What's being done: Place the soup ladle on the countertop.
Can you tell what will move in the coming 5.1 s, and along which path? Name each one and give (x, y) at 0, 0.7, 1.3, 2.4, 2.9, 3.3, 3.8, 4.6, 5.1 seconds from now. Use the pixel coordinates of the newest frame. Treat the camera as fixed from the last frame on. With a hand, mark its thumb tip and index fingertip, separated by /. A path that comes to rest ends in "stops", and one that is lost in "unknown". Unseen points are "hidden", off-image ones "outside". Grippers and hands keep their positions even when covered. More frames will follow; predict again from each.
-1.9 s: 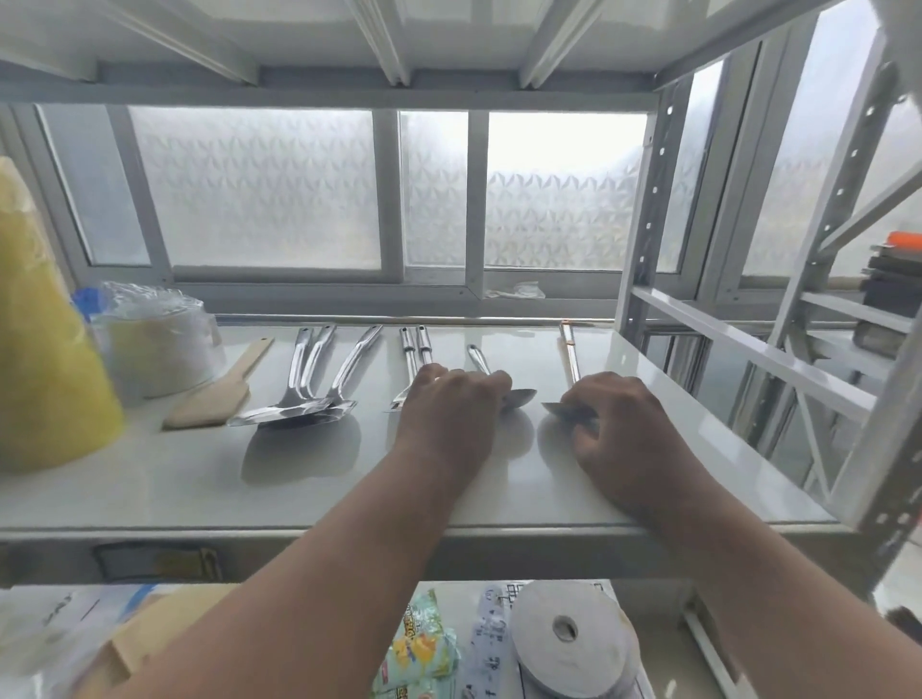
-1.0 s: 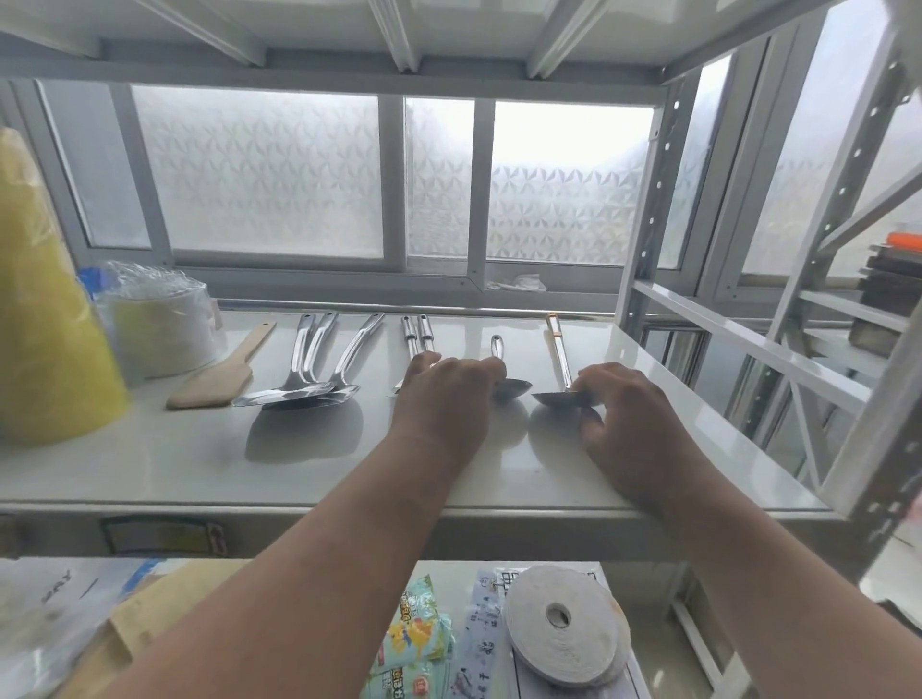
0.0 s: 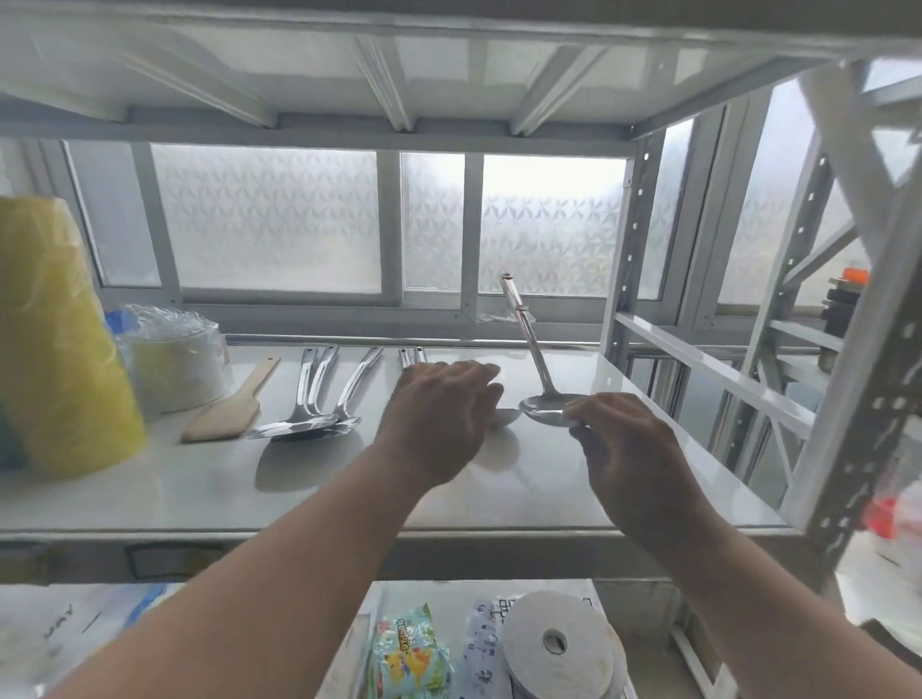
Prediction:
large steel ladle with orange-trimmed handle: (539, 360) (517, 364) (568, 356) (628, 392) (633, 391) (635, 393) (635, 393) (629, 384) (634, 390)
small steel ladle: (503, 412) (503, 412) (503, 412) (503, 412) (503, 412) (503, 412) (503, 412) (503, 412) (488, 380)
left hand: (495, 388)/(494, 370) (402, 368)/(404, 373) (619, 402)/(585, 403) (642, 415)/(648, 393) (639, 413)/(655, 394) (641, 411)/(655, 393) (641, 411)/(656, 394) (595, 408)/(613, 381) (505, 397)/(502, 398)
right hand: (578, 435)/(561, 422) (632, 447)/(614, 404) (596, 478)/(602, 466) (657, 423)/(666, 423) (672, 430)/(673, 428) (673, 428)/(673, 426) (674, 430)/(675, 425) (653, 426)/(655, 399) (527, 421)/(534, 377)

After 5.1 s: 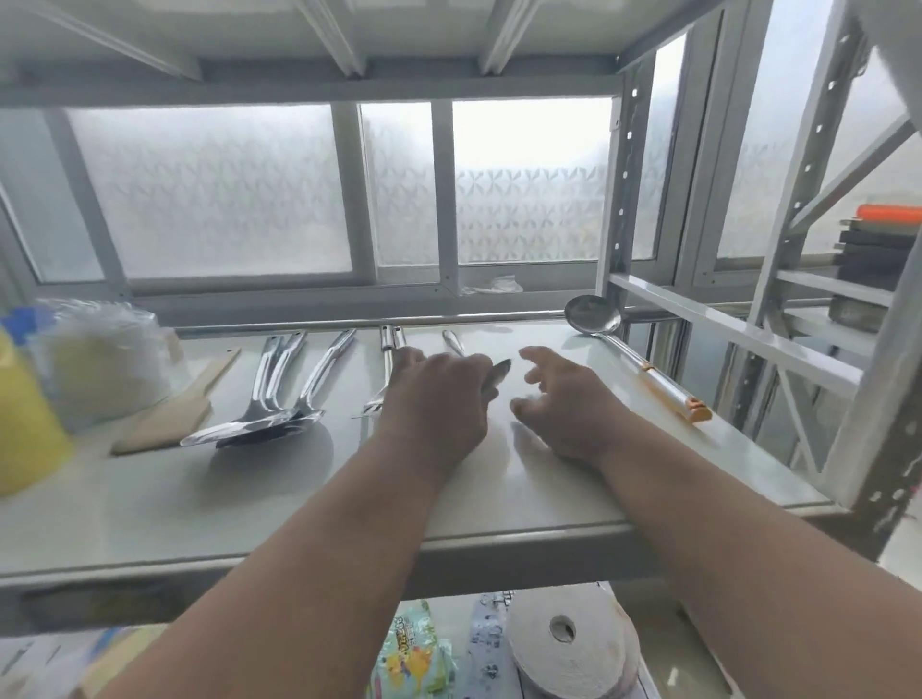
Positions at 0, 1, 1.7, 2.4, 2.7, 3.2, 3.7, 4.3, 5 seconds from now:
small steel ladle: (468, 357) (512, 308) (571, 371) (585, 359) (591, 362) (566, 358) (561, 345) (559, 336) (562, 336)
left hand: (489, 376)/(486, 377) (510, 395)/(521, 382) (560, 389)/(565, 405) (595, 372)/(597, 367) (593, 373)/(604, 372) (554, 366)/(577, 360) (553, 364)/(561, 376) (555, 361)/(568, 347) (550, 362)/(571, 346)
right hand: (517, 401)/(522, 350) (558, 362)/(553, 359) (591, 419)/(594, 431) (591, 421)/(591, 409) (592, 425)/(598, 412) (597, 427)/(575, 408) (592, 406)/(571, 392) (584, 386)/(564, 372) (580, 383)/(563, 380)

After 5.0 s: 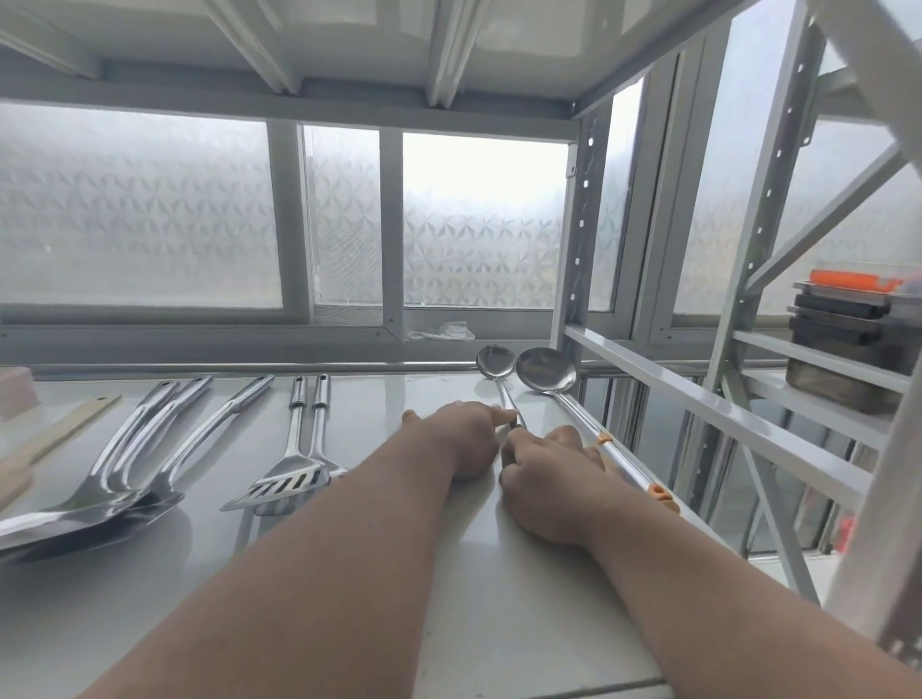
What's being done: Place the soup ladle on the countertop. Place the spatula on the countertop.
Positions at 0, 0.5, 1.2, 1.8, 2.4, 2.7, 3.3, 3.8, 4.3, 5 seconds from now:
slotted steel spatula: (292, 445) (292, 445) (292, 445) (254, 438) (351, 430) (465, 355) (410, 420) (409, 444) (500, 437) (443, 433)
left hand: (494, 427)/(520, 408) (493, 424)/(517, 407) (407, 466)/(427, 434) (282, 511)/(288, 491) (276, 445)/(304, 420) (349, 412)/(364, 431) (433, 437)/(430, 451) (453, 474)/(426, 475) (472, 443)/(483, 430) (455, 450)/(461, 433)
right hand: (524, 462)/(506, 455) (527, 459)/(506, 451) (505, 503)/(494, 483) (311, 503)/(294, 496) (477, 378)/(431, 357) (615, 376)/(695, 266) (423, 607)/(463, 585) (426, 577)/(422, 544) (439, 521)/(425, 500) (451, 532)/(425, 487)

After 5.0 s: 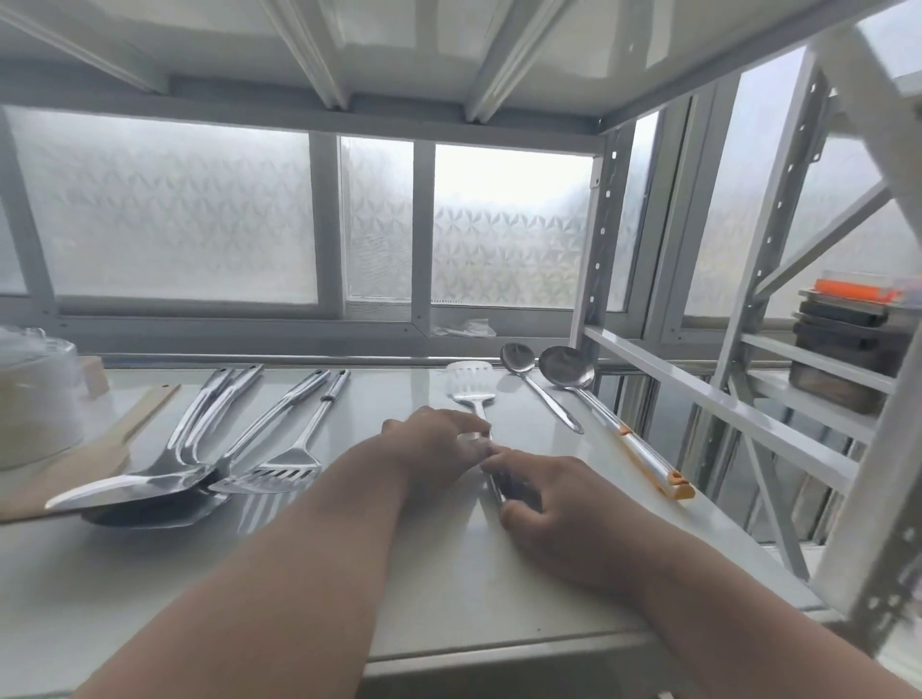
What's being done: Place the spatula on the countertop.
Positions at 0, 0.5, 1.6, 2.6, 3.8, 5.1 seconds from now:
slotted steel spatula: (481, 424) (480, 427) (486, 416) (500, 418) (492, 413) (490, 401)
left hand: (497, 438)/(498, 424) (501, 433)/(500, 424) (498, 425)/(507, 414) (498, 426)/(501, 412) (495, 428)/(506, 410) (487, 405)/(494, 398)
right hand: (505, 506)/(476, 469) (543, 438)/(541, 433) (498, 462)/(502, 455) (501, 464)/(502, 457) (505, 457)/(505, 452) (503, 451)/(498, 450)

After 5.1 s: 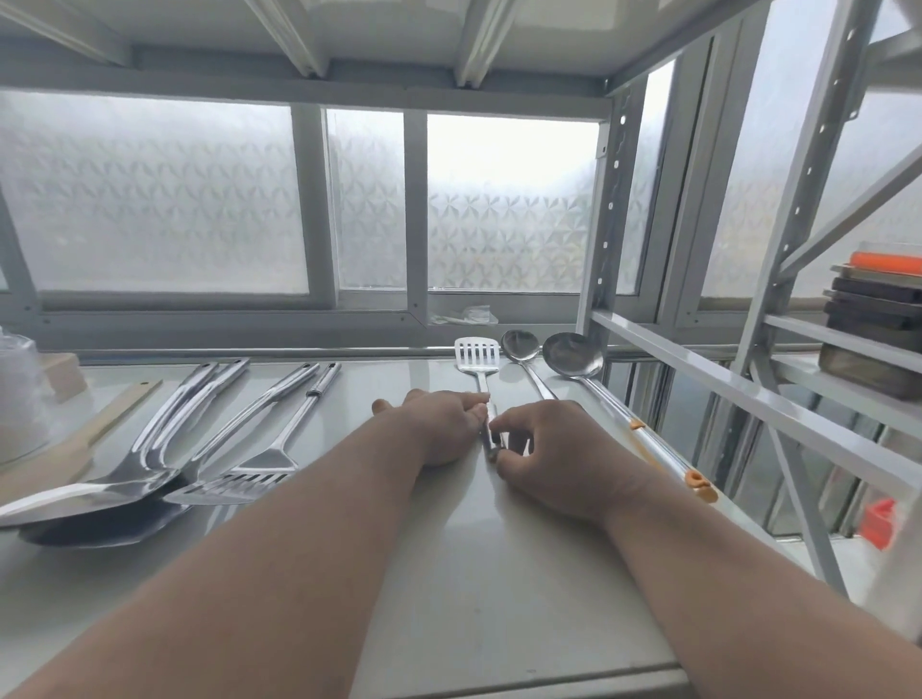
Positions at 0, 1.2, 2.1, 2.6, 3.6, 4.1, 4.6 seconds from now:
slotted steel spatula: (290, 431) (290, 431) (245, 414) (391, 344) (408, 440) (415, 407) (416, 402)
left hand: (484, 399)/(492, 391) (471, 392)/(473, 369) (154, 382)/(190, 394) (327, 367)/(348, 391) (420, 440)/(406, 469) (424, 410)/(431, 417) (423, 398)/(427, 420)
right hand: (499, 451)/(494, 449) (499, 445)/(495, 412) (347, 481)/(364, 388) (443, 469)/(444, 438) (397, 545)/(427, 558) (427, 470)/(423, 480) (413, 450)/(403, 446)

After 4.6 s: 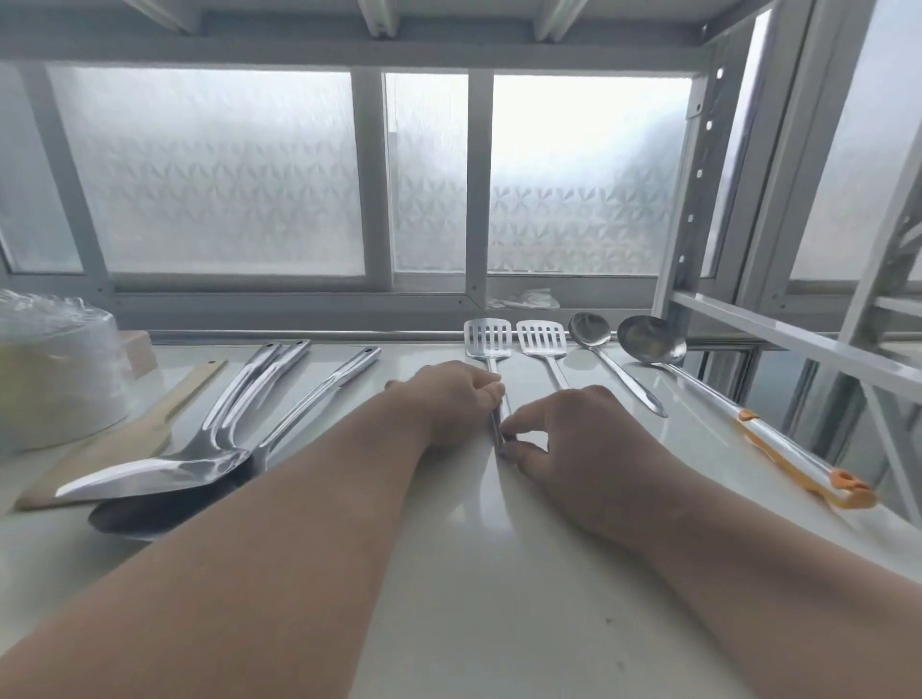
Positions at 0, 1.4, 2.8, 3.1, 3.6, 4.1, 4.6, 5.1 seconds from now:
solid steel spatula: (222, 408) (222, 408) (171, 432) (173, 432) (416, 312) (474, 278) (491, 341) (390, 435)
left hand: (500, 381)/(501, 405) (505, 384)/(509, 376) outside/(34, 583) outside (160, 264)/(149, 290) (129, 178)/(288, 286) (557, 641)/(553, 591) (425, 565)/(401, 565)
right hand: (505, 435)/(490, 430) (518, 426)/(509, 432) (217, 578)/(240, 479) (265, 553)/(283, 459) (475, 431)/(521, 274) (618, 412)/(638, 429) (464, 361)/(437, 412) (386, 575)/(388, 547)

